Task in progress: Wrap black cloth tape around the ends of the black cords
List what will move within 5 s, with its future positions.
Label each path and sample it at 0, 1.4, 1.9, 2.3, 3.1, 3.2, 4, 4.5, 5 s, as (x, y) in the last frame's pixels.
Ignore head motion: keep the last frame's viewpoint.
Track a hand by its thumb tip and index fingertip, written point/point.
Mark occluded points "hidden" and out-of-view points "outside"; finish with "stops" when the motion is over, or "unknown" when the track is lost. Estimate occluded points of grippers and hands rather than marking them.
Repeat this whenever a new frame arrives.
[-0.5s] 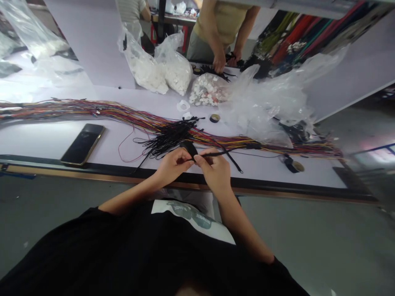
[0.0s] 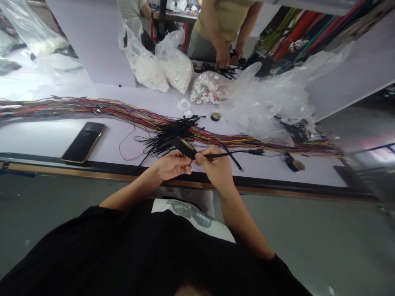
black cloth tape roll: (185, 148) (191, 165) (191, 157) (190, 152) (192, 162) (192, 162) (196, 152) (208, 156) (216, 158)
black cord with connector: (222, 154) (219, 151) (216, 152) (216, 151) (203, 144) (201, 143) (197, 138) (209, 145) (217, 144)
left hand: (194, 160)/(189, 160) (195, 167)/(193, 160) (191, 155)/(191, 156) (185, 152)/(190, 150) (185, 161)/(189, 158) (185, 160)/(188, 158) (189, 162)/(187, 167) (194, 168)/(188, 175) (193, 164)/(196, 161)
right hand: (196, 154)/(199, 158) (197, 152)/(203, 158) (197, 146)/(204, 157) (194, 147)/(197, 153) (190, 161)/(190, 159) (190, 161)/(189, 159) (198, 152)/(195, 152) (196, 153)/(194, 154) (203, 151)/(206, 160)

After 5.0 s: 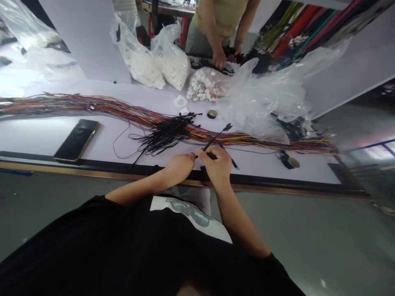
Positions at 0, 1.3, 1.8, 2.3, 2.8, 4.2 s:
black cloth tape roll: (210, 155) hidden hidden (195, 148) (196, 152) (204, 155)
black cord with connector: (211, 141) (237, 150) stops
black cord with connector: hidden (201, 127) (203, 126) (188, 148) (185, 140) (200, 144)
left hand: (188, 162)/(192, 159) (174, 133)/(175, 134) (175, 135)/(177, 120) (186, 157)/(192, 154) (188, 146)/(189, 144) (190, 148)/(193, 148)
right hand: (198, 148)/(201, 158) (195, 120)/(191, 126) (192, 122)/(190, 130) (195, 136)/(192, 142) (190, 156)/(196, 129) (195, 147)/(193, 151)

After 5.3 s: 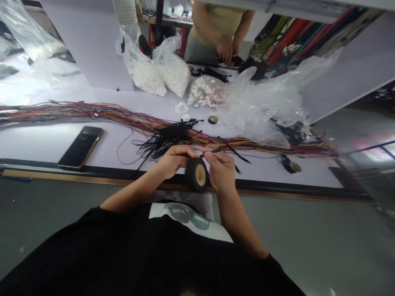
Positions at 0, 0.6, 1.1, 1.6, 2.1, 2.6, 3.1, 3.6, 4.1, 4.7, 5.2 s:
black cloth tape roll: (196, 174) (186, 143) (194, 163) (194, 143) (192, 174) (190, 141) (192, 172) (186, 143) (198, 157) (192, 145) (196, 165)
black cord with connector: (212, 151) (208, 152) (211, 152) (211, 155) (212, 153) (213, 157) (212, 153) (215, 161) (217, 153) stops
left hand: (198, 154)/(194, 157) (198, 151)/(190, 151) (196, 179)/(194, 158) (196, 155)/(191, 150) (191, 196)/(197, 163) (196, 153)/(186, 147) (195, 186)/(194, 161) (196, 149)/(190, 150) (198, 170)/(194, 156) (194, 157)/(192, 157) (195, 160)/(196, 160)
right hand: (205, 151)/(199, 153) (198, 150)/(198, 153) (200, 150)/(202, 155) (198, 152)/(199, 155) (198, 150)/(201, 156) (195, 153)/(197, 156) (198, 150)/(203, 156) (197, 153)/(198, 158) (201, 150)/(208, 156) (199, 151)/(201, 152) (198, 151)/(200, 157)

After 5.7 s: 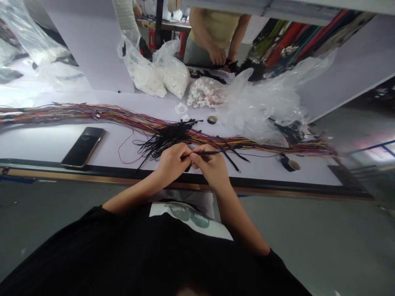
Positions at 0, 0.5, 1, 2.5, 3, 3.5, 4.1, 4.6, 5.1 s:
black cloth tape roll: (188, 164) (191, 168) (190, 158) (187, 144) (186, 148) (192, 161) (201, 158) (196, 159) (194, 157)
black cord with connector: (210, 153) (207, 154) (215, 155) (219, 154) (219, 156) (223, 151) (203, 132) (196, 136) (191, 138)
left hand: (190, 155)/(188, 159) (190, 165)/(184, 154) (189, 147)/(194, 157) (188, 162)/(187, 160) (194, 150)/(194, 153) (197, 167)/(194, 160) (198, 152)/(192, 157) (190, 158)/(185, 158) (190, 159)/(188, 160)
right hand: (191, 153)/(193, 154) (193, 156)/(193, 159) (196, 156)/(199, 160) (195, 151)/(198, 156) (194, 154)/(197, 160) (200, 150)/(205, 157) (194, 158)/(191, 152) (191, 159)/(186, 157) (191, 158)/(188, 158)

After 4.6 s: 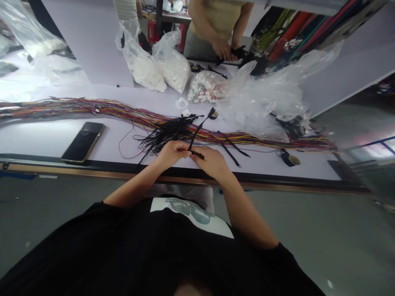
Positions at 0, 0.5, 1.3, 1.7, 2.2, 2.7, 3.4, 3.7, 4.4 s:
black cloth tape roll: (197, 155) (195, 152) (194, 159) (192, 152) (194, 150) (190, 155) (205, 155) (214, 152) (208, 151)
black cord with connector: (197, 131) (193, 133) (194, 141) (189, 138) (189, 135) (191, 138) (210, 150) (218, 148) (235, 146)
left hand: (191, 153)/(187, 153) (191, 154)/(190, 155) (188, 159)/(187, 163) (185, 157)/(187, 158) (187, 151)/(185, 156) (185, 156)/(185, 160) (191, 162)/(189, 164) (190, 158)/(189, 158) (177, 145)/(176, 144)
right hand: (192, 154)/(187, 152) (192, 153)/(189, 153) (193, 158)/(191, 155) (189, 153)/(189, 151) (190, 151)/(187, 148) (187, 153)/(188, 153) (196, 154)/(194, 150) (202, 146)/(205, 160) (207, 152)/(212, 149)

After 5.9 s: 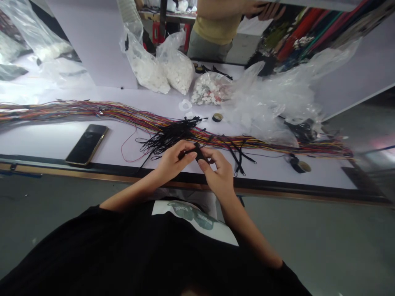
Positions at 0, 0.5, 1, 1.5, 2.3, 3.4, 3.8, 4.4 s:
black cloth tape roll: (201, 155) (207, 142) (203, 164) (198, 147) (196, 147) (198, 149) (188, 150) (195, 145)
black cord with connector: (191, 150) (203, 154) (216, 148) (203, 156) (207, 160) (211, 163) (214, 164) (215, 159)
left hand: (193, 152)/(194, 150) (199, 154)/(192, 157) (202, 159)/(197, 158) (197, 157)/(194, 158) (196, 160)/(194, 163) (199, 162)/(195, 160) (192, 157)/(196, 154) (196, 158)/(196, 161)
right hand: (201, 159)/(196, 150) (202, 156)/(194, 150) (209, 152)/(209, 158) (200, 153)/(199, 154) (198, 157)/(201, 160) (199, 159)/(200, 163) (200, 159)/(202, 162) (198, 157)/(201, 157)

